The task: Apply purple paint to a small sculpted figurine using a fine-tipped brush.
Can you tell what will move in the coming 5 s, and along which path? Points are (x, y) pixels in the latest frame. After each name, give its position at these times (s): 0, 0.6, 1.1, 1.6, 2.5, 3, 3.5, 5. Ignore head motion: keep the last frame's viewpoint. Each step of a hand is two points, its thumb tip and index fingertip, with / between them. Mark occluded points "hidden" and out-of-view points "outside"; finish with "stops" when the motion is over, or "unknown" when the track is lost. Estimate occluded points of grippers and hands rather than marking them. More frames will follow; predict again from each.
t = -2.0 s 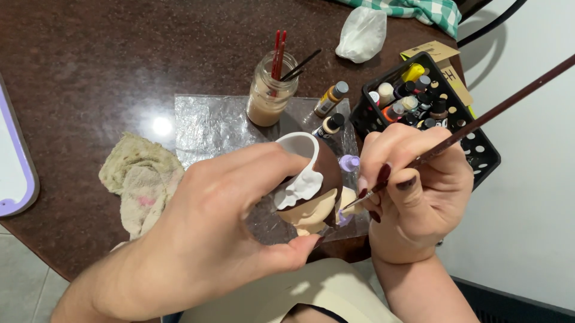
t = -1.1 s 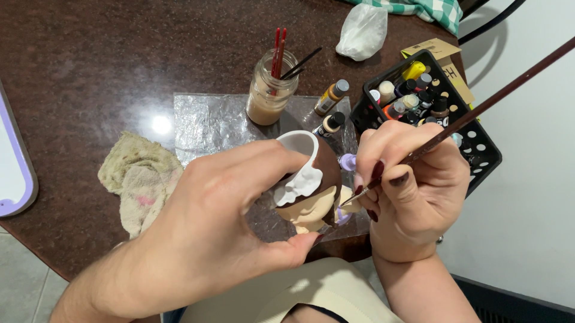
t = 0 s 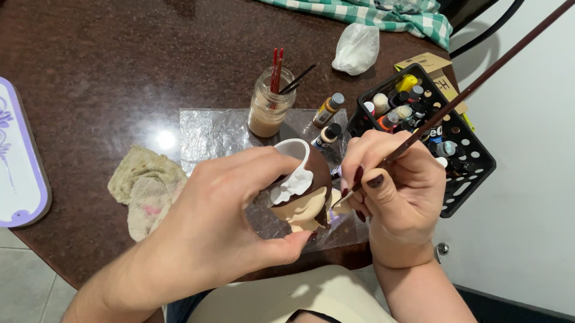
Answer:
figurine pot with dark brown hair: (304, 187) (301, 186) (301, 186) (300, 185) (296, 186) (210, 197) (221, 201) (219, 215)
long maroon fine-tipped paintbrush: (454, 103) (446, 104) (442, 103) (437, 101) (443, 111) (379, 207) (324, 198) (320, 135)
left hand: (304, 231)/(302, 170) (302, 231)/(303, 174) (300, 231)/(299, 172) (301, 232)/(303, 169) (296, 236)/(297, 175) (233, 229)/(188, 201) (246, 246)/(197, 199) (210, 240)/(212, 236)
right hand: (375, 174)/(363, 180) (372, 172)/(363, 181) (374, 163)/(368, 174) (368, 159)/(363, 172) (391, 148)/(383, 163) (341, 195)/(347, 175) (272, 224)/(313, 204) (286, 180)/(301, 169)

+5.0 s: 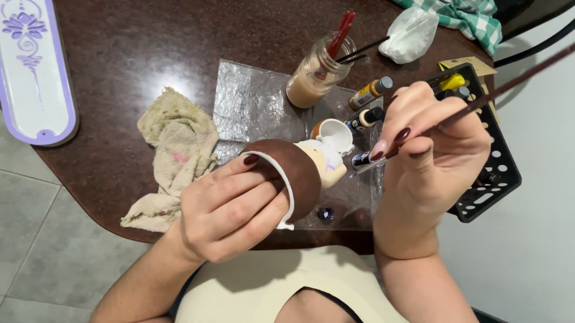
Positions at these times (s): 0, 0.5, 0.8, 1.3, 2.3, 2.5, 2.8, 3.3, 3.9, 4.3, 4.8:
figurine pot with dark brown hair: (293, 175) (300, 181) (303, 181) (304, 180) (306, 181) (307, 181) (306, 180) (302, 184) (290, 179) (290, 175) (285, 173)
long maroon fine-tipped paintbrush: (463, 113) (455, 133) (456, 129) (456, 129) (460, 133) (461, 127) (460, 128) (483, 162) (386, 260) (460, 319) (418, 287)
left hand: (276, 198)/(286, 195) (279, 203)/(296, 205) (280, 206)/(300, 207) (283, 207)/(301, 207) (282, 211)/(303, 208) (282, 212)/(302, 209) (282, 212)/(303, 209) (278, 217)/(299, 214) (275, 199)/(290, 202) (274, 191)/(287, 201) (272, 189)/(283, 198)
right hand: (420, 152)/(404, 147) (396, 162)/(392, 156) (395, 160)/(391, 150) (390, 164)/(384, 150) (398, 161)/(391, 152) (406, 154)/(393, 151) (400, 157)/(391, 152) (487, 174)/(471, 156) (406, 221)/(406, 222) (440, 322)/(423, 299) (412, 272)/(415, 311)

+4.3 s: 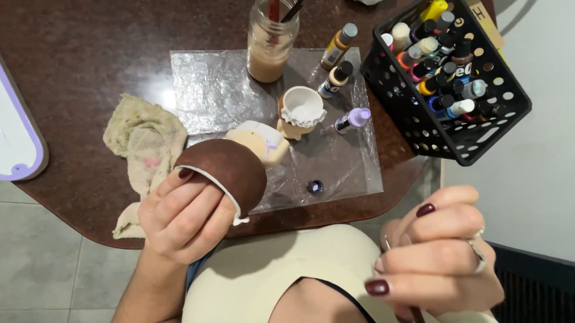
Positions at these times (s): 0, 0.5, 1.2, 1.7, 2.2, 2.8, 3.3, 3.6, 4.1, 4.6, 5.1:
figurine pot with dark brown hair: (234, 170) (231, 169) (216, 167) (203, 174) (234, 169) (247, 164) (265, 169) (272, 168) (275, 168) (265, 160) (270, 169)
long maroon fine-tipped paintbrush: (404, 296) (374, 263) (381, 231) (367, 247) (359, 191) (358, 190) (503, 166) (516, 177) (492, 141) (463, 44) (466, 46)
left hand: (223, 190)/(233, 198) (222, 188)/(230, 196) (211, 190)/(217, 196) (200, 193)/(206, 195) (224, 183)/(238, 191) (236, 185)/(249, 189) (245, 207)/(263, 210) (249, 208)/(269, 211) (262, 208)/(254, 184) (273, 205)/(244, 180) (263, 213)/(262, 190)
right hand: (377, 304)/(368, 279) (371, 246)/(367, 291) (368, 282)/(361, 283) (351, 224)/(353, 213) (329, 182)/(330, 183) (329, 184)/(329, 185) (457, 180)/(450, 167) (467, 184)/(460, 158) (424, 168)/(420, 142) (382, 123)/(365, 125) (386, 113)/(367, 124)

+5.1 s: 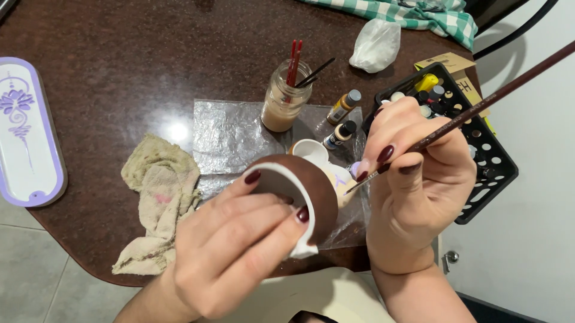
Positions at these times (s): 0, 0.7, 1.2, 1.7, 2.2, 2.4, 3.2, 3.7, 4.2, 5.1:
figurine pot with dark brown hair: (303, 197) (292, 220) stops
long maroon fine-tipped paintbrush: (462, 118) (461, 156) (461, 158) (463, 160) (463, 161) (464, 163) (463, 167) (461, 163) (461, 160) (505, 146)
left hand: (293, 236)/(297, 214) (283, 256)/(297, 260) (284, 252)/(296, 260) (286, 252)/(299, 260) (287, 254)/(297, 262) (286, 251)/(299, 262) (286, 251)/(299, 262) (287, 253)/(300, 261) (281, 250)/(300, 262) (276, 251)/(298, 258)
right hand: (406, 160)/(385, 167) (391, 193)/(384, 177) (385, 192)/(380, 177) (383, 200)/(377, 184) (381, 201)/(374, 180) (389, 194)/(383, 178) (401, 193)/(395, 177) (394, 195)/(389, 175) (396, 185)/(391, 171) (513, 173)/(476, 160)

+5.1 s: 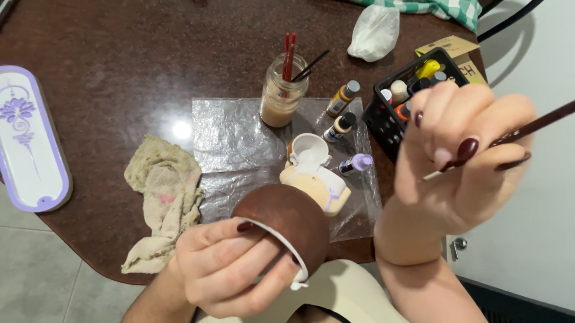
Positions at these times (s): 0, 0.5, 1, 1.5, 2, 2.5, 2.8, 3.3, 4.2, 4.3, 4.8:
figurine pot with dark brown hair: (289, 221) (272, 204) (255, 202) (255, 219) (259, 219) (262, 219) (262, 219) (260, 221) (259, 221) (259, 222) (257, 218)
long maroon fine-tipped paintbrush: (508, 138) (452, 171) (417, 174) (414, 220) (416, 213) (416, 197) (413, 198) (410, 199) (412, 208) (412, 207) (422, 186)
left hand: (271, 253)/(292, 260) (263, 244)/(250, 213) (257, 239)/(239, 208) (249, 258)/(231, 226) (251, 263)/(231, 226) (252, 265)/(233, 228) (254, 265)/(233, 228) (253, 270)/(233, 231) (253, 272)/(231, 233) (254, 271)/(231, 233) (255, 260)/(228, 227)
right hand: (517, 168)/(477, 154) (407, 197)/(409, 183) (358, 194)/(369, 186) (347, 228)/(366, 219) (346, 226)/(364, 218) (361, 216)/(368, 204) (350, 222)/(358, 213) (354, 222)/(362, 213) (348, 221)/(355, 217) (347, 221)/(355, 219) (383, 203)/(382, 200)

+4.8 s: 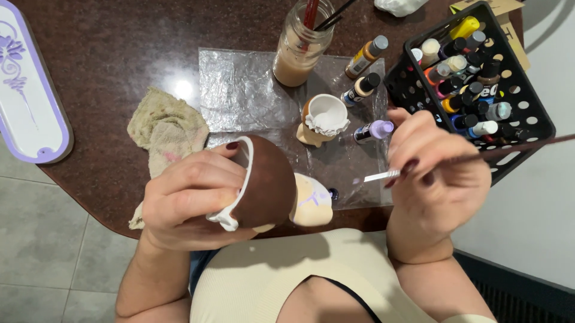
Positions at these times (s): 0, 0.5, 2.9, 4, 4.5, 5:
figurine pot with dark brown hair: (269, 185) (268, 145) (262, 126) stops
long maroon fine-tipped paintbrush: (465, 159) (466, 114) (316, 9) outside (310, 7) (228, 31)
left hand: (264, 229)/(237, 194) (253, 168)/(274, 158) (182, 184)/(167, 167) (178, 183)/(163, 166) (149, 175)/(133, 161) (139, 179)/(126, 172)
right hand: (416, 175)/(411, 172) (445, 113)/(451, 109) outside outside unknown

